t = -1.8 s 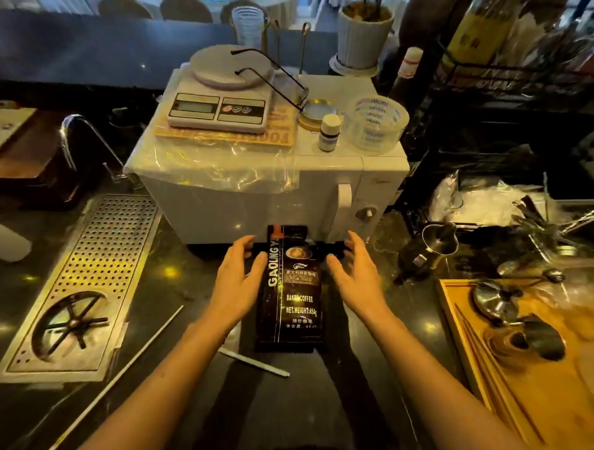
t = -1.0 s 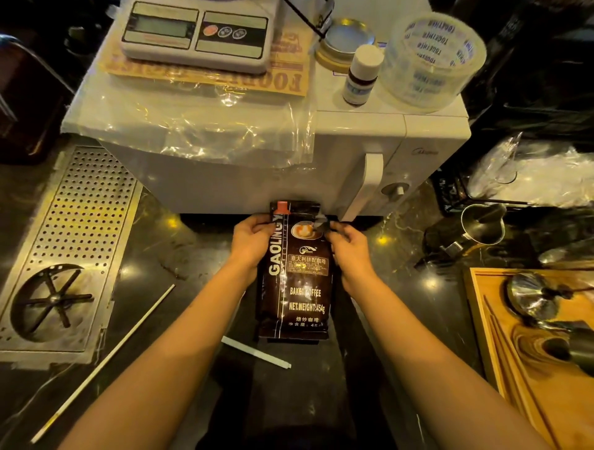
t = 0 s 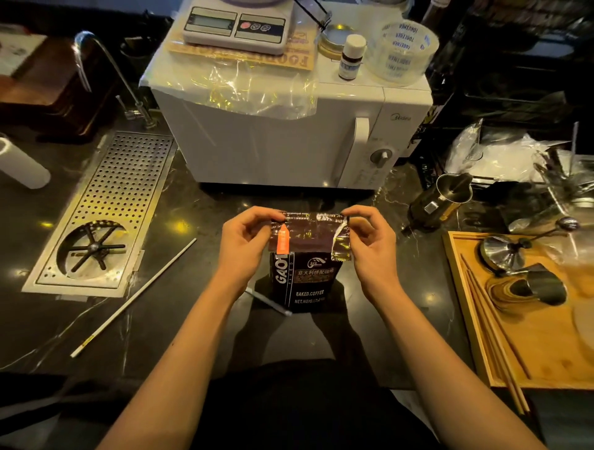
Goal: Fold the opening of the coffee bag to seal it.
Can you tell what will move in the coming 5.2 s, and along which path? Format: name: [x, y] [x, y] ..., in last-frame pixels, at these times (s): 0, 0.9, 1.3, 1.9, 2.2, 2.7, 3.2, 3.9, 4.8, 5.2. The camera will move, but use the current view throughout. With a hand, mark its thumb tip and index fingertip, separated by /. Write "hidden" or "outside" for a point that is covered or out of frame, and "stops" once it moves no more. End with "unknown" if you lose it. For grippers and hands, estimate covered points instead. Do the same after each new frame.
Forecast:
dark brown coffee bag: [306, 262] [307, 270] stops
left hand: [267, 229]/[282, 218] [300, 233]/[296, 219] [302, 234]/[301, 230] [303, 244]/[303, 241] [299, 241]/[300, 237] [287, 235]/[291, 231] [282, 231]/[292, 227] [306, 241]/[309, 236] [295, 237]/[298, 234] [286, 233]/[297, 233]
right hand: [339, 226]/[340, 215] [327, 231]/[330, 220] [323, 236]/[320, 230] [317, 236]/[314, 239] [321, 239]/[323, 237] [330, 237]/[327, 236] [336, 233]/[329, 233] [319, 237]/[315, 234] [320, 236]/[321, 239] [328, 233]/[323, 233]

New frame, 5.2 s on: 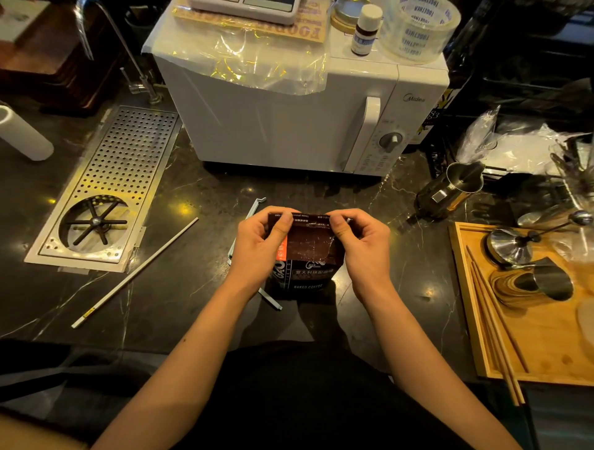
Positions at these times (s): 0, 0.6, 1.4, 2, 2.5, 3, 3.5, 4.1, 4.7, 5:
left hand: [289, 213]/[300, 214] [308, 222]/[305, 215] [302, 203]/[302, 208] [294, 204]/[295, 208] [293, 212]/[288, 214] [301, 227]/[305, 220] [305, 216]/[305, 211] [302, 217]/[303, 212] [298, 217]/[294, 211] [294, 218]/[295, 212]
right hand: [332, 215]/[326, 215] [336, 211]/[327, 214] [325, 206]/[332, 201] [334, 205]/[332, 202] [331, 209]/[336, 213] [324, 221]/[323, 212] [321, 217]/[318, 214] [321, 214]/[317, 214] [326, 213]/[327, 213] [333, 216]/[333, 215]

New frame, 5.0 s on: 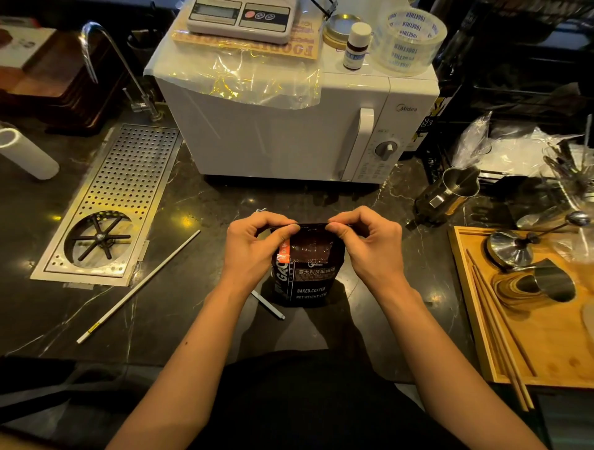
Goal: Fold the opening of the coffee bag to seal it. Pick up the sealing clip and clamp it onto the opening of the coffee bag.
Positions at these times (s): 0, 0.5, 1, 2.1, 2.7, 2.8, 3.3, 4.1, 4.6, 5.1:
dark brown coffee bag: [306, 264] [307, 263] [309, 265] [217, 270] [123, 323] [117, 321] [123, 309] [316, 258] [331, 247] [326, 251]
light blue sealing clip: [265, 302] [265, 302] [265, 302] [265, 302] [246, 272] [246, 267] [256, 262] [354, 228] [340, 223] [319, 227]
left hand: [293, 227]/[294, 222] [282, 222]/[293, 215] [289, 226]/[289, 210] [181, 255]/[178, 248] [89, 308]/[75, 304] [86, 308]/[74, 303] [99, 286]/[95, 277] [305, 229]/[310, 220] [314, 217]/[320, 207] [307, 223]/[311, 214]
right hand: [331, 224]/[332, 223] [339, 222]/[334, 221] [334, 236]/[337, 225] [290, 256]/[293, 233] [227, 285]/[227, 263] [230, 276]/[232, 264] [243, 253]/[241, 241] [386, 237]/[381, 223] [377, 218]/[373, 205] [360, 221]/[350, 214]

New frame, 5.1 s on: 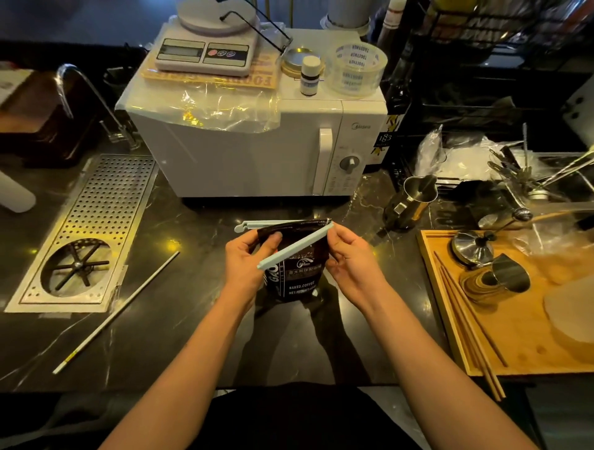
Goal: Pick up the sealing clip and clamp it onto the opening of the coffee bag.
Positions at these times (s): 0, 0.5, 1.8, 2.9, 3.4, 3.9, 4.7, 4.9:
left hand: [277, 235]/[280, 227] [277, 237]/[280, 228] [279, 235]/[283, 227] [269, 247]/[242, 203] [258, 242]/[252, 224] [257, 238]/[252, 228] [273, 242]/[267, 239] [271, 238]/[262, 236]
right hand: [327, 230]/[318, 224] [322, 232]/[316, 229] [318, 232]/[311, 229] [309, 232]/[307, 226] [310, 232]/[309, 227] [310, 233]/[308, 223] [310, 237]/[310, 231] [306, 232]/[308, 220]

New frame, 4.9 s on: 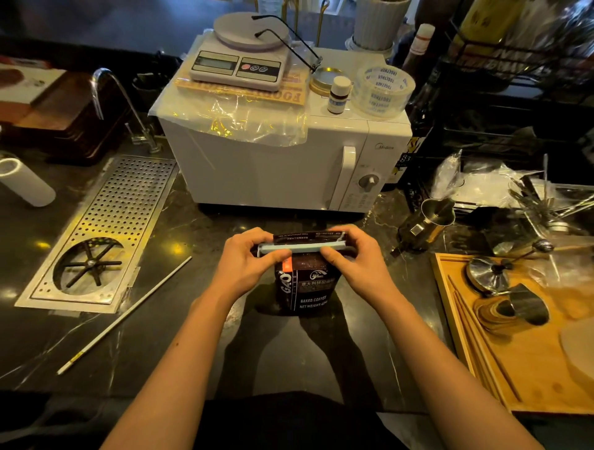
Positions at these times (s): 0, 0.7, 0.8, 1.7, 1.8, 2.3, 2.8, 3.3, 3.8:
light blue sealing clip: [302, 247] [285, 248] [287, 250] [301, 254] [305, 256] [305, 252] stops
left hand: [288, 251]/[279, 249] [281, 252]/[283, 245] [281, 253]/[282, 245] [283, 260]/[285, 252] [285, 260]/[286, 252] [277, 252]/[285, 245] [278, 252]/[282, 241] [298, 252]/[296, 240] [291, 252]/[291, 240]
right hand: [324, 248]/[327, 236] [288, 244]/[280, 230] [288, 247]/[280, 233] [313, 259]/[321, 243] [317, 259]/[328, 245] [335, 251]/[342, 242] [339, 249]/[342, 239] [308, 252]/[312, 226] [321, 254]/[330, 233]

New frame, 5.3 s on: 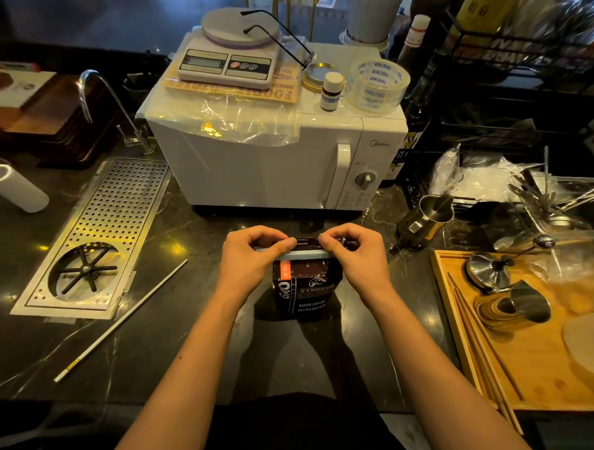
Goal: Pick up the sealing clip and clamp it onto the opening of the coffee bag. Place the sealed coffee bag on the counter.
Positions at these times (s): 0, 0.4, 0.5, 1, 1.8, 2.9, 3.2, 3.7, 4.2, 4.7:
dark brown coffee bag: [306, 278] [307, 276] [307, 279] [308, 274] [305, 260] [346, 271] [453, 358] hidden hidden hidden
light blue sealing clip: [303, 254] [304, 252] [304, 256] [299, 250] [299, 230] [352, 231] [475, 310] hidden hidden hidden
left hand: [289, 239]/[288, 239] [281, 238]/[283, 237] [280, 238]/[282, 239] [285, 256]/[278, 234] [307, 305]/[275, 242] [325, 316]/[312, 239] [403, 405]/[420, 309] outside unknown
right hand: [324, 236]/[324, 238] [338, 236]/[333, 239] [340, 238]/[335, 242] [341, 249]/[340, 241] [311, 292]/[337, 243] [342, 316]/[400, 270] [432, 420]/[547, 413] unknown

